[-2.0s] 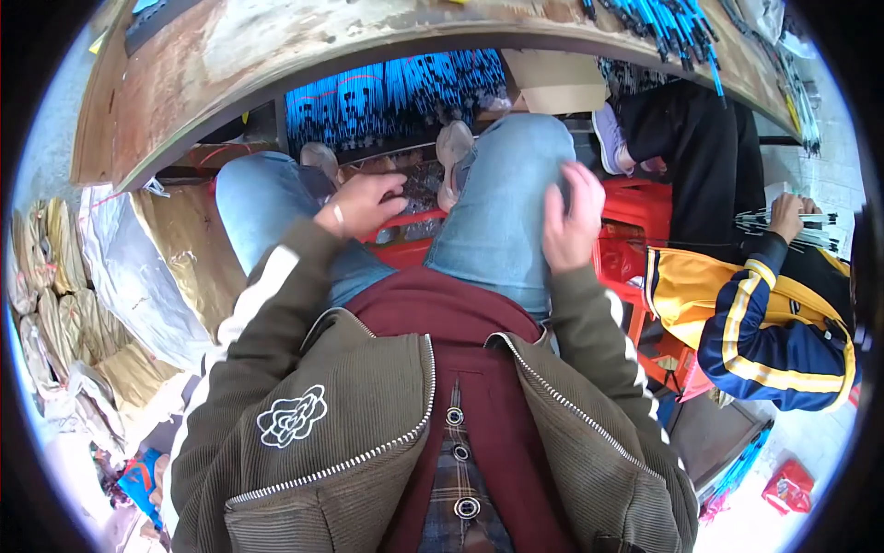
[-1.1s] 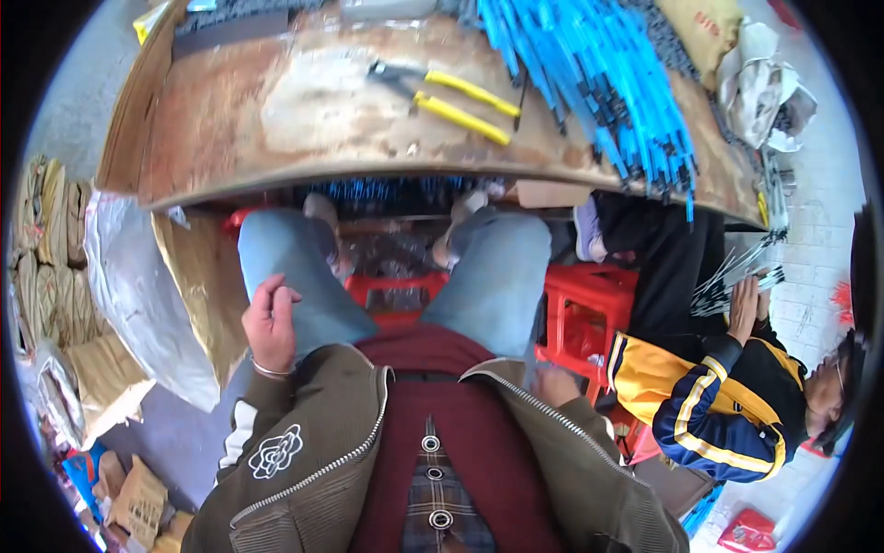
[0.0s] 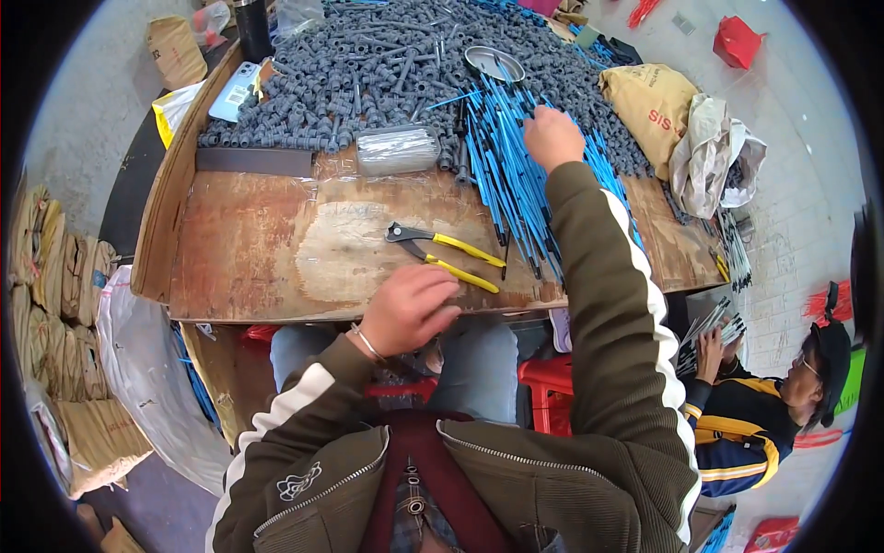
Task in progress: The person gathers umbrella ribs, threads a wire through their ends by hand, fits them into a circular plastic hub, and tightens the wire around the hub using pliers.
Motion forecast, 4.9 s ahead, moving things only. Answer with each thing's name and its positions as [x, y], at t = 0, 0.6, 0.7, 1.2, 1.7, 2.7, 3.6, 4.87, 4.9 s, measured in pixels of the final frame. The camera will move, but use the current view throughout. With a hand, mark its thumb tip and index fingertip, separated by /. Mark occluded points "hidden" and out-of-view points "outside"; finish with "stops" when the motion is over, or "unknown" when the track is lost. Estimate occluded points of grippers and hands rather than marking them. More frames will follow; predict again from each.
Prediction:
bundle of blue umbrella ribs: hidden [603, 62] [505, 97] [437, 248] [412, 315] [388, 288] [389, 279] [407, 292] [408, 290]
left hand: [453, 309]/[450, 275] [383, 179]/[406, 186] [382, 173]/[407, 179] [375, 202]/[393, 185] [424, 309]/[447, 292] [358, 233]/[371, 226] [364, 238]/[378, 231] [373, 241]/[391, 225] [377, 242]/[394, 225]
right hand: [530, 118]/[539, 121] [600, 108]/[593, 102] [541, 170]/[537, 173] [439, 250]/[453, 248] [540, 134]/[548, 125] [581, 127]/[584, 109] [455, 164]/[470, 166] [453, 274]/[453, 254] [448, 281]/[447, 260]

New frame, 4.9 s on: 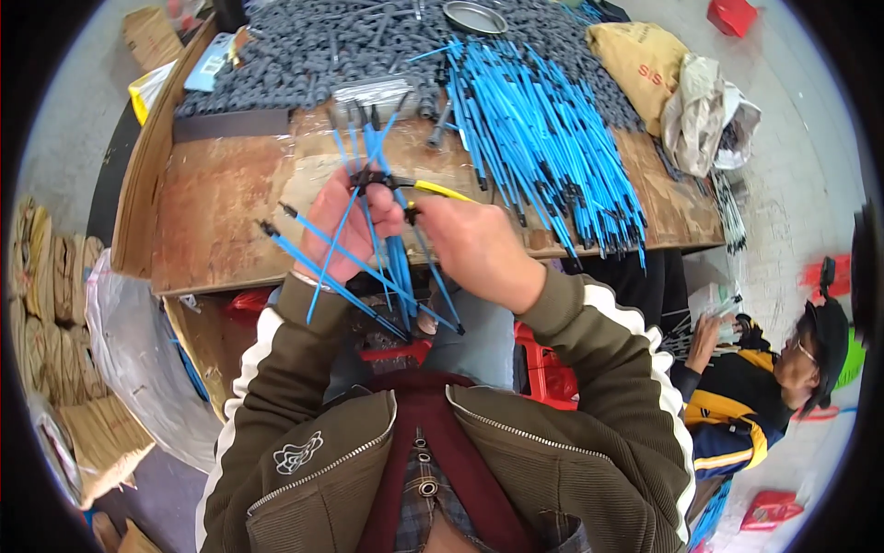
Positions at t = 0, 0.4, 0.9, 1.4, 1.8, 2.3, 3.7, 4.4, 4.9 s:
bundle of blue umbrella ribs: [387, 235] [389, 238] [377, 235] [374, 241] [375, 239] [380, 245] [382, 249] [376, 252] [357, 239]
left hand: [352, 186]/[369, 168] [341, 222]/[359, 205] [335, 198]/[353, 190] [332, 194]/[348, 185] [332, 195]/[349, 186] [338, 195]/[353, 188] [343, 198]/[359, 193] [334, 195]/[351, 189] [311, 196]/[318, 171]
right hand: [429, 225]/[427, 203] [566, 113]/[571, 115] [554, 106]/[560, 103] [549, 112]/[552, 111] [556, 126]/[564, 119] [559, 105]/[572, 113] [511, 88]/[516, 82] [509, 79]/[508, 47] [384, 111]/[393, 110]

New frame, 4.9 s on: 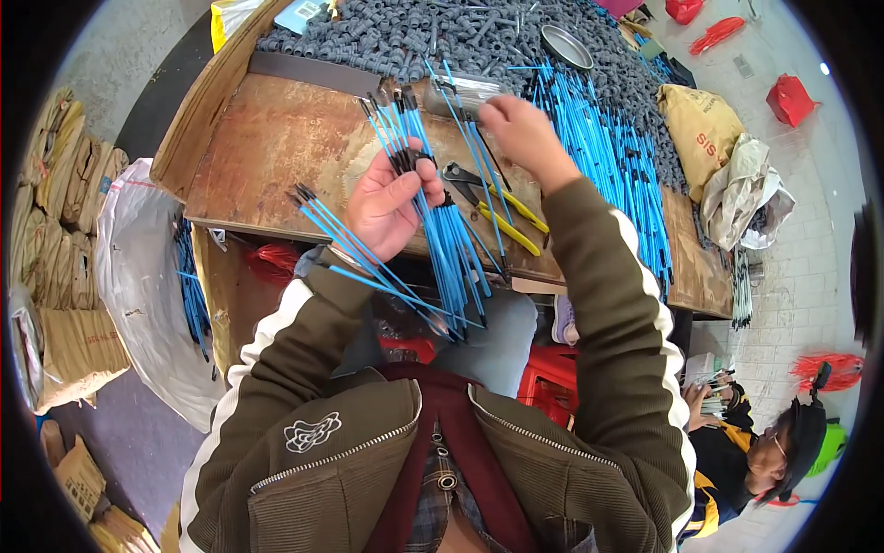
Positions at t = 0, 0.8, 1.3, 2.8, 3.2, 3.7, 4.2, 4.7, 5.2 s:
bundle of blue umbrella ribs: [434, 221] [450, 235] [455, 231] [463, 224] [451, 222] [444, 238] [447, 248] [442, 246] [417, 315]
left hand: [401, 166]/[413, 145] [417, 172]/[438, 158] [416, 177]/[437, 168] [458, 206]/[469, 192] [437, 181]/[453, 165] [433, 167]/[446, 157] [452, 208]/[461, 194] [460, 256]/[467, 240] [435, 295]/[440, 282]
right hand: [479, 110]/[484, 111] [485, 221]/[491, 206] [619, 164]/[623, 166] [605, 124]/[604, 121] [636, 85]/[646, 79] [708, 141]/[709, 113] [481, 246]/[477, 226] [557, 215]/[563, 182] [435, 240]/[439, 205]

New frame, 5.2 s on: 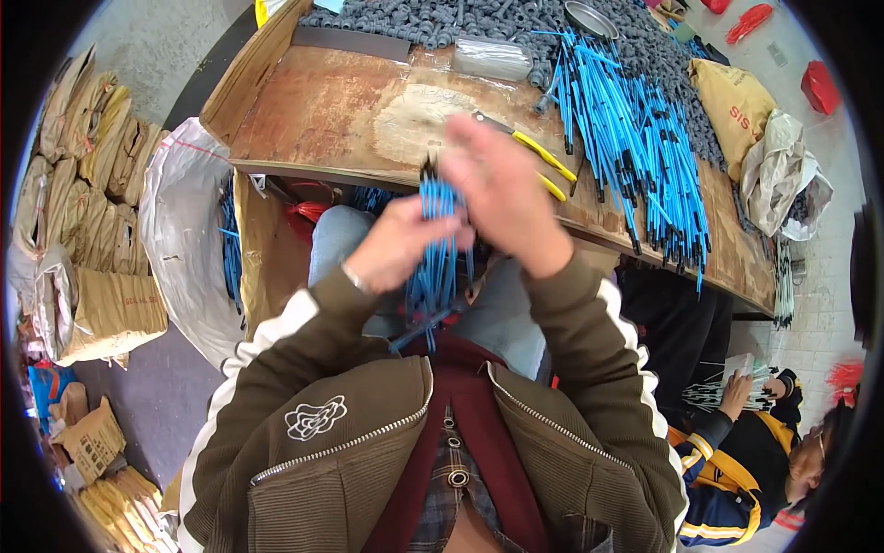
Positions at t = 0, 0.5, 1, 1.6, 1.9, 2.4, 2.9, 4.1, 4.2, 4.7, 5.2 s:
bundle of blue umbrella ribs: [437, 242] [433, 191] [436, 187] [422, 195] [428, 198] [434, 191] stops
left hand: [457, 226]/[464, 217] [449, 173]/[457, 166] [448, 183]/[459, 172] [439, 204]/[453, 190] [444, 188]/[457, 174] [449, 183]/[458, 174] [447, 177]/[456, 167] [449, 184]/[459, 173] stops
right hand: [455, 164]/[459, 133] [491, 122]/[496, 109] [453, 142]/[460, 126] [493, 58]/[497, 55] [503, 45]/[503, 43] [507, 46]/[508, 47] [487, 136]/[484, 123] [504, 133]/[487, 118] [504, 133]/[486, 118] [487, 133]/[480, 121] unknown

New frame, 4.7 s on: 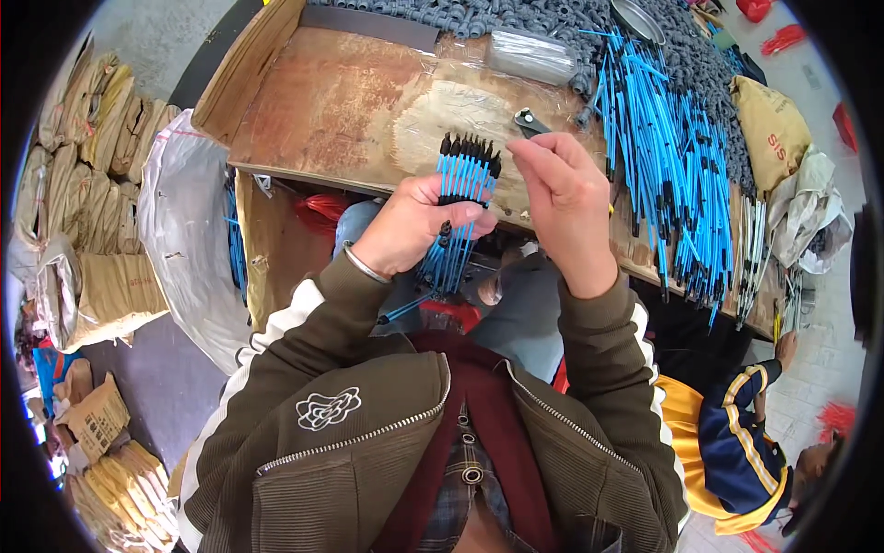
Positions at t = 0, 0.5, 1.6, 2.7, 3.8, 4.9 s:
bundle of blue umbrella ribs: [459, 214] [458, 214] [453, 220] [452, 234] stops
thin metal wire: [503, 147] hidden [473, 155] [462, 216] [459, 200] [457, 206]
left hand: [476, 209]/[488, 196] [476, 210]/[487, 199] [472, 221]/[485, 204] [477, 238]/[495, 224] stops

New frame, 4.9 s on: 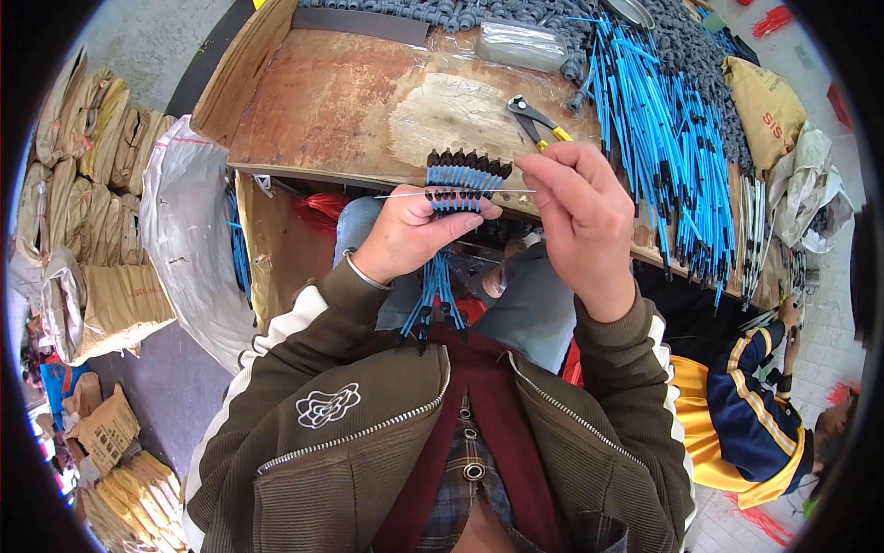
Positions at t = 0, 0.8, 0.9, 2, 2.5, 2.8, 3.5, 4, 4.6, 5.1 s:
bundle of blue umbrella ribs: [452, 221] [448, 222] [447, 223] [437, 229] [436, 230] [433, 233] [400, 238] [414, 237] [434, 224] [444, 152]
thin metal wire: [456, 192] [442, 190] [441, 190] [430, 195] [433, 201] [425, 202] [387, 195] [397, 200] [437, 167] hidden
thin metal wire: [508, 162] [475, 158] [473, 158] [450, 166] [444, 168] [428, 169] [385, 176] [393, 177] [442, 146] hidden
left hand: [474, 222]/[488, 208] [470, 221]/[484, 209] [470, 223]/[484, 210] [459, 228]/[472, 214] [459, 233]/[473, 216] [457, 230]/[469, 213] [427, 226]/[434, 206] [434, 225]/[443, 209] [455, 209]/[469, 199] [468, 41]/[478, 34]
right hand: [537, 179]/[528, 159] [500, 179]/[492, 149] [499, 180]/[491, 151] [481, 186]/[473, 156] [470, 194]/[458, 163] [464, 186]/[446, 164] [429, 185]/[408, 165] [429, 186]/[409, 165] [510, 168]/[509, 142] [708, 150]/[719, 118]

